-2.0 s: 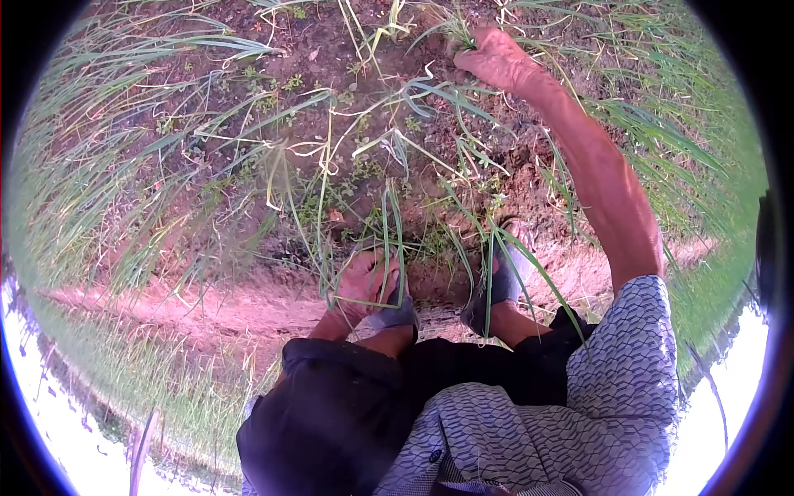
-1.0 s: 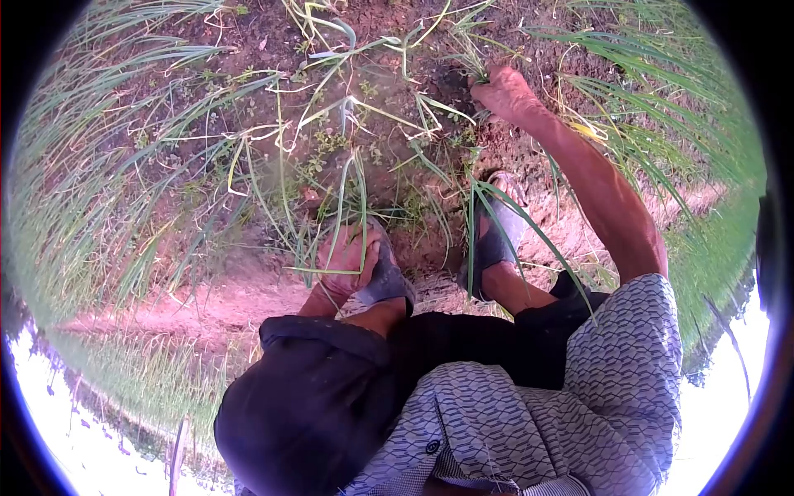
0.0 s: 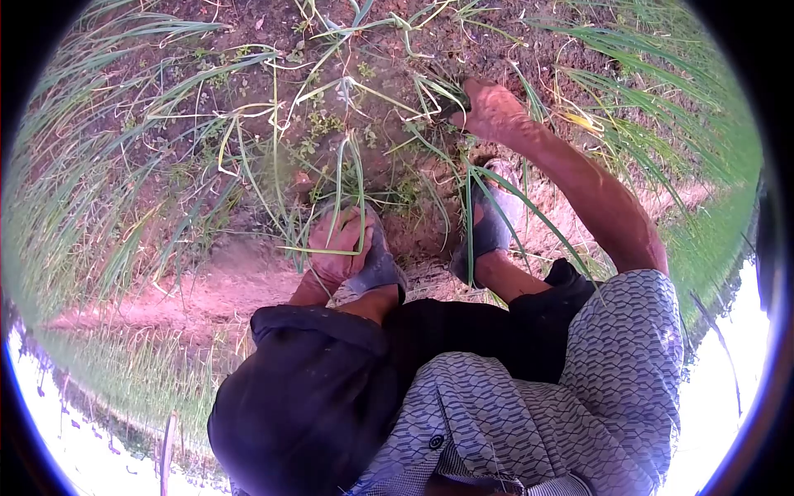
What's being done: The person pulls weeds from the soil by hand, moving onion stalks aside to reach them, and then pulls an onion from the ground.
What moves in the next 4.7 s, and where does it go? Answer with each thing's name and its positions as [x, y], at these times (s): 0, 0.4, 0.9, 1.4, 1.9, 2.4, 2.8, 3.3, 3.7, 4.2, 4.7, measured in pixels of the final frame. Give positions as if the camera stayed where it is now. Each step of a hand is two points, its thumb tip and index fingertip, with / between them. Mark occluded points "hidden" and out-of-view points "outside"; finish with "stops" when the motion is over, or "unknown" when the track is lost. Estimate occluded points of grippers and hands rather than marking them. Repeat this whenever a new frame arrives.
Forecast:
bunch of green grassy weeds: [452, 94] [442, 95] [426, 110] [414, 109] [426, 99] [442, 128] [478, 107] [466, 141] [478, 96] [457, 93] [414, 113]
right hand: [466, 114]/[474, 95] [467, 113]/[462, 96] [437, 124]/[438, 106] [438, 124]/[428, 106] [458, 133]/[449, 123] [450, 144]/[473, 142] [488, 127]/[477, 121] [481, 157]/[474, 143] [488, 109]/[490, 93] [452, 117]/[460, 108] [423, 129]/[426, 110]

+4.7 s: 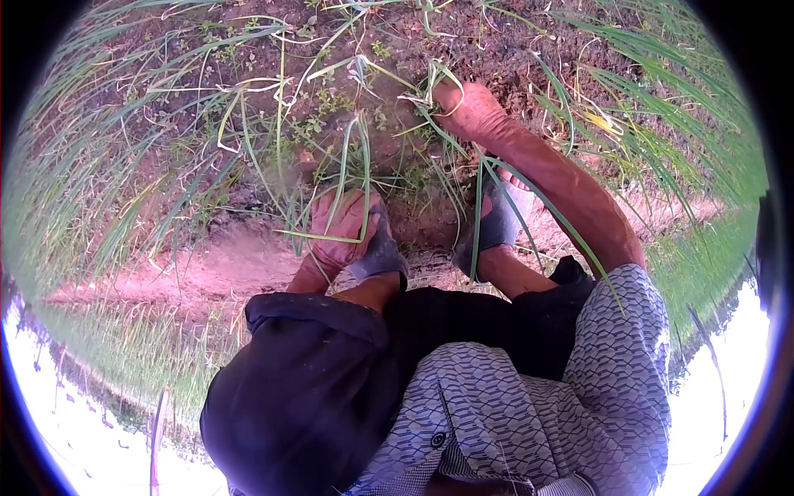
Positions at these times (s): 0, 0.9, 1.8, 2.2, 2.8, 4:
bunch of green grassy weeds: [428, 97] [423, 107] [404, 139] [432, 138] [405, 167] [441, 68]
right hand: [436, 115]/[441, 95] [431, 115]/[432, 101] [421, 141]/[403, 125] [439, 146]/[437, 130] [433, 162]/[417, 154] [503, 127]/[528, 121]

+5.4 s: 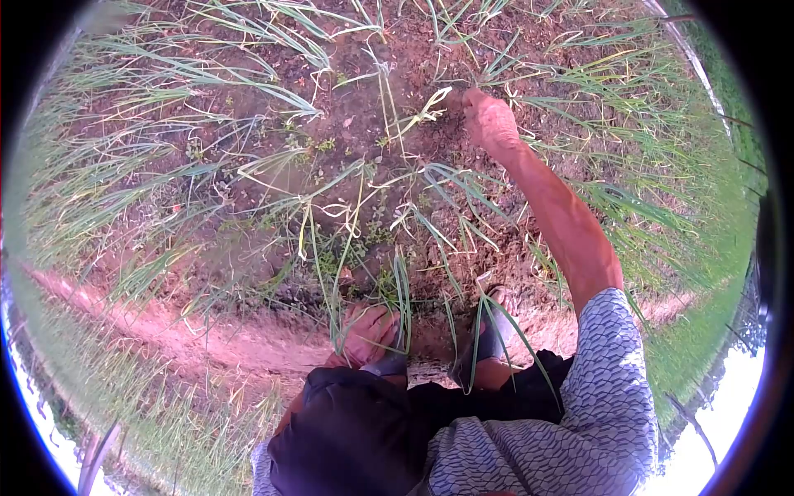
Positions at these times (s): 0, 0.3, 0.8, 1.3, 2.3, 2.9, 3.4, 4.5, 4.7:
small handful of green weeds: hidden hidden [437, 82] [500, 111] hidden [455, 178] [418, 197] [406, 190] [409, 192]
right hand: [468, 111]/[466, 104] [451, 82]/[447, 55] [451, 93]/[444, 86] [505, 111]/[503, 115] [509, 232]/[502, 233] [458, 187]/[459, 181] [429, 202]/[423, 193] [419, 204]/[413, 192] [419, 196]/[412, 188]

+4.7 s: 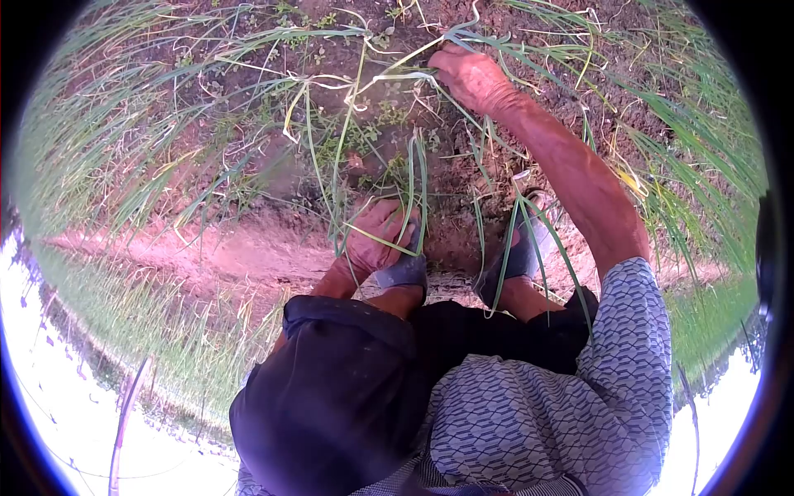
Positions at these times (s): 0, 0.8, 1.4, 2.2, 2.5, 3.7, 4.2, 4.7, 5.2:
small handful of green weeds: [429, 67] [454, 70] [466, 58] [404, 31] [372, 35] [386, 74] [378, 72] [435, 110] [424, 104]
right hand: [442, 71]/[433, 63] [462, 81]/[464, 72] [455, 66]/[457, 60] [400, 46]/[407, 34] [387, 44]/[379, 32] [399, 85]/[393, 68] [393, 77]/[389, 63] [438, 123]/[434, 109] [436, 113]/[436, 102]

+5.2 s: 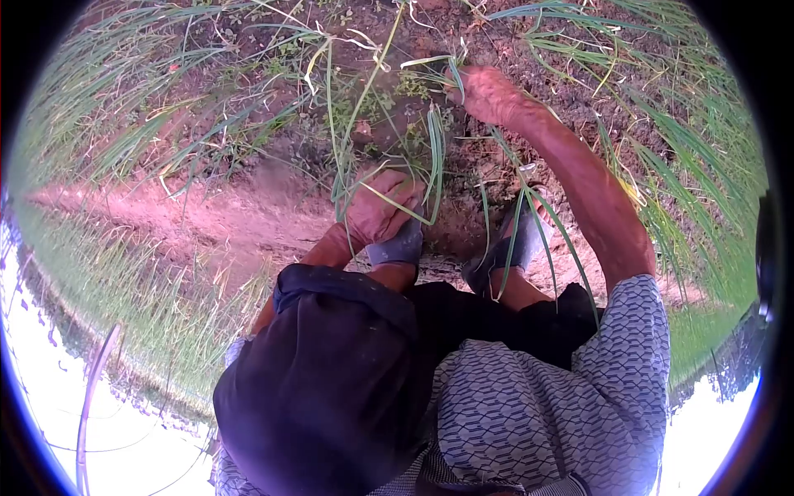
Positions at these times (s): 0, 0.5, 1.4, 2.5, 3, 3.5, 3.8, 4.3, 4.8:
small handful of green weeds: [444, 82] [430, 110] [403, 74] [424, 40] [399, 102] [391, 126] [395, 126] [396, 140] [394, 153]
left hand: [411, 204]/[423, 184] [412, 205]/[422, 186] [408, 208]/[417, 184] [409, 208]/[418, 186] [410, 208]/[418, 185] [410, 209]/[420, 188] [408, 219]/[421, 203] [389, 232]/[394, 220] [399, 209]/[408, 201]
right hand: [455, 92]/[456, 82] [448, 122]/[447, 108] [418, 87]/[416, 71] [422, 62]/[423, 56] [426, 115]/[426, 109] [410, 132]/[416, 123] [412, 131]/[414, 126] [412, 151]/[420, 150] [415, 160]/[413, 154]

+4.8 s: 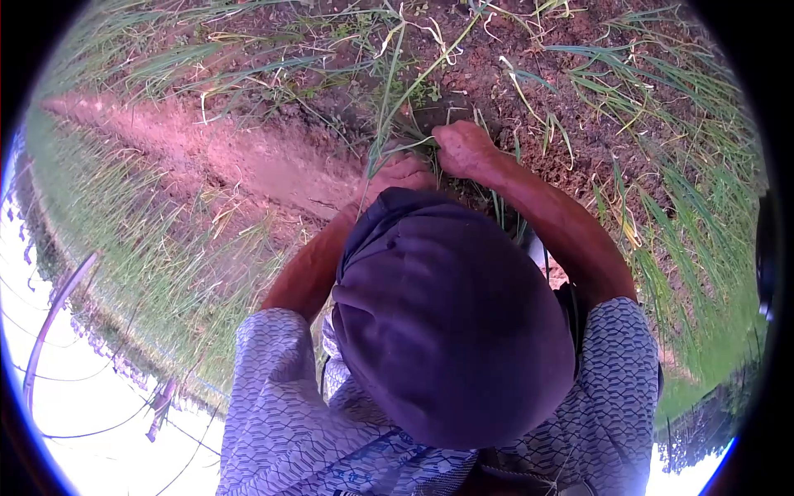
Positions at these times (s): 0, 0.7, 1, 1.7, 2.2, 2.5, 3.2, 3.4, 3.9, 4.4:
small handful of green weeds: [429, 140] [475, 77] [444, 91] [451, 94] [441, 109] [437, 109] [460, 76] [446, 101] [459, 61] [422, 130]
left hand: [424, 189]/[437, 183] [412, 194]/[424, 185] stops
right hand: [446, 151]/[446, 147] [471, 96]/[471, 75] [454, 109]/[463, 91] [463, 109]/[467, 95] [468, 117]/[462, 112] [462, 115]/[458, 109] [465, 91]/[466, 78] [468, 104]/[465, 100] [460, 73]/[469, 69] [449, 137]/[438, 128]

